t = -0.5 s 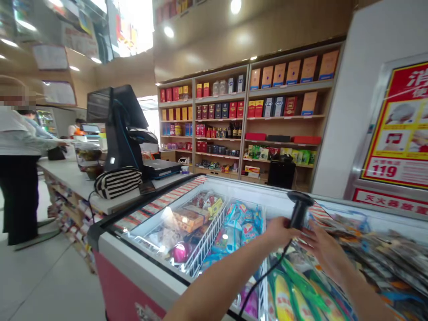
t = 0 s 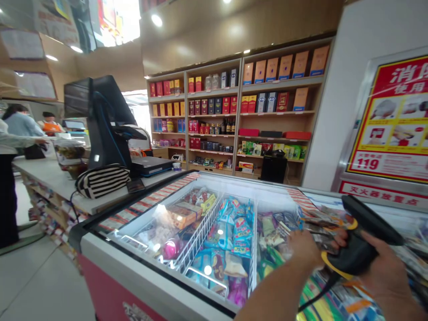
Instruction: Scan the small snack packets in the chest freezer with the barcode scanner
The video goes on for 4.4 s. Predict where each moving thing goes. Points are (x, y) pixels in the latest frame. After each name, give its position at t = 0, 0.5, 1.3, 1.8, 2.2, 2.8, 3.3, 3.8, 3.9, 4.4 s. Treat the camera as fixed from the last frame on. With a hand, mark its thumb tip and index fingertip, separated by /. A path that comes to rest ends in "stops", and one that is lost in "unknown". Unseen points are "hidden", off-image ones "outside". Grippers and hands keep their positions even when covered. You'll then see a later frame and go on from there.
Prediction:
black and yellow barcode scanner: (361, 236) (319, 240) (303, 246) (310, 246) (311, 244) (289, 228) (287, 238) (385, 258) (382, 255) (349, 259)
clear snack packet with pale edges: hidden (265, 209) (263, 204) (265, 206) (266, 211) (252, 214) (251, 219) (222, 209) (235, 213) (235, 213)
orange-edged snack packet: hidden hidden hidden hidden hidden hidden hidden hidden (291, 233) (281, 226)
left hand: (332, 261)/(310, 234) (260, 213)/(256, 210) (254, 213)/(251, 210) (254, 213)/(251, 210) (256, 212)/(254, 208) (249, 210)/(247, 207) (249, 212)/(248, 210) (242, 204)/(238, 198) (283, 223)/(278, 218) (275, 217)/(273, 218)
right hand: (356, 231)/(342, 218) (316, 230)/(309, 229) (304, 231)/(296, 235) (310, 230)/(301, 232) (310, 229)/(301, 229) (294, 247)/(293, 242) (297, 258)/(299, 260) (369, 239)/(366, 247) (372, 239)/(367, 244) (346, 240)/(334, 243)

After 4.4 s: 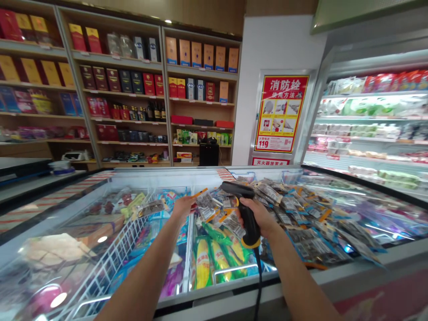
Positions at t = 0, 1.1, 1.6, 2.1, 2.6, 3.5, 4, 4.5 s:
black and yellow barcode scanner: (245, 210) (258, 206) (252, 208) (233, 218) (232, 218) (255, 205) (246, 207) (244, 209)
orange-edged snack packet: (204, 204) hidden (165, 208) (165, 208) (165, 208) hidden hidden hidden
orange-edged snack packet: hidden hidden (221, 217) (201, 207) (201, 207) (168, 202) stops
orange-edged snack packet: hidden hidden hidden hidden hidden hidden (223, 208) (212, 205)
left hand: (199, 198)/(197, 200) (169, 192)/(159, 188) (213, 212)/(211, 204) (192, 200)/(189, 192) (191, 199)/(188, 191) (216, 200)/(211, 196) (221, 202)/(216, 202) (204, 208)/(206, 203)
right hand: (240, 198)/(235, 203) (252, 195)/(252, 202) (247, 196)/(246, 203) (227, 207)/(227, 215) (225, 206)/(225, 213) (251, 193)/(248, 200) (244, 196)/(241, 204) (241, 196)/(237, 204)

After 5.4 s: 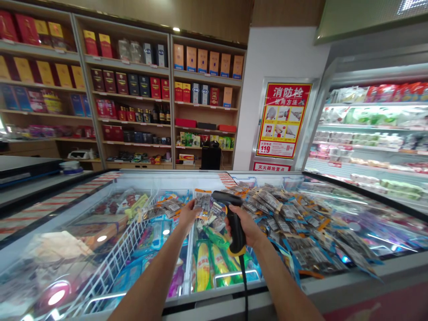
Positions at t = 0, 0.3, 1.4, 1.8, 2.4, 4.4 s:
black and yellow barcode scanner: (233, 219) (225, 207) (250, 208) (246, 210) (235, 214) (254, 205)
orange-edged snack packet: (203, 203) (196, 199) (165, 204) (165, 204) (165, 204) hidden
blue-edged snack packet: hidden hidden hidden (220, 203) (208, 202) hidden
left hand: (203, 208)/(203, 201) (195, 199)/(196, 199) (215, 203)/(217, 196) (216, 205)/(216, 207) (203, 204)/(202, 199) (225, 190)/(221, 189)
right hand: (230, 205)/(227, 214) (221, 197)/(219, 206) (246, 196)/(244, 203) (242, 198)/(240, 205) (234, 201)/(229, 209) (251, 195)/(250, 201)

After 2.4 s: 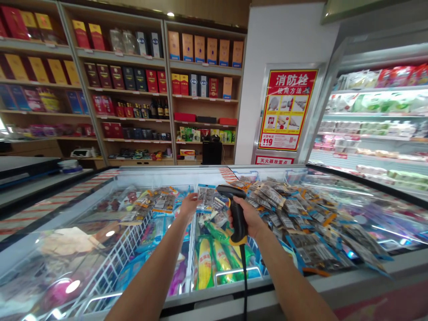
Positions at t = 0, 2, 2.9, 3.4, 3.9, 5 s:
black and yellow barcode scanner: (235, 210) (256, 201) (243, 208) (276, 208) (266, 212) (242, 213)
orange-edged snack packet: hidden (231, 189) (205, 193) hidden hidden hidden
left hand: (203, 200)/(202, 195) (225, 185)/(222, 184) (199, 199)/(193, 189) (217, 195)/(213, 192) unknown
right hand: (234, 197)/(229, 205) (252, 191)/(252, 197) (239, 195)/(236, 202) (273, 196)/(269, 201) (261, 199)/(258, 206) (237, 200)/(235, 209)

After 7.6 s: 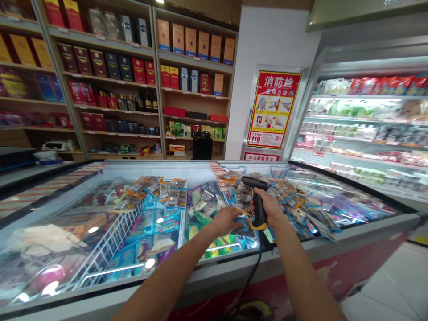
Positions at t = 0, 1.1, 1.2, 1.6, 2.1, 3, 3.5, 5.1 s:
black and yellow barcode scanner: (257, 200) (219, 208) (218, 209) (225, 207) (260, 199) (214, 211) (243, 202) (242, 200)
blue-edged snack packet: (243, 225) (184, 186) (183, 185) (178, 184) (177, 198) hidden hidden hidden
left hand: (241, 226)/(244, 216) (181, 185)/(185, 185) (179, 184)/(183, 184) (177, 185)/(178, 184) (227, 191)/(223, 187) (182, 184)/(183, 184) (176, 186)/(170, 178) (177, 190)/(174, 188)
right hand: (254, 189)/(251, 194) (214, 194)/(213, 202) (214, 196)/(213, 204) (219, 195)/(219, 202) (257, 188)/(255, 194) (210, 196)/(207, 204) (239, 190)/(237, 196) (238, 189)/(236, 195)

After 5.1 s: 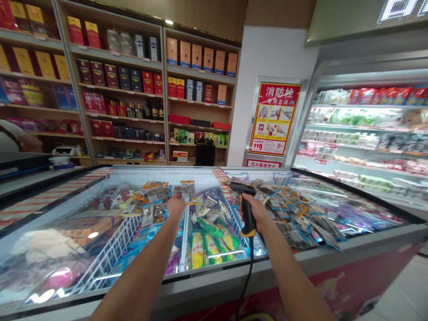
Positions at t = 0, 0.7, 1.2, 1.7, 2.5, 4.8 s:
black and yellow barcode scanner: (247, 206) (262, 213) (232, 217) (236, 215) (264, 213) (228, 217)
orange-edged snack packet: (188, 192) (188, 205) hidden hidden hidden hidden
blue-edged snack packet: hidden (237, 196) (215, 193) (191, 190) hidden hidden
left hand: (182, 195)/(180, 193) (236, 200)/(233, 199) unknown
right hand: (243, 195)/(241, 201) (259, 200)/(256, 206) (228, 204)/(226, 211) (230, 202)/(229, 209) (260, 201)/(257, 207) (223, 202)/(222, 210)

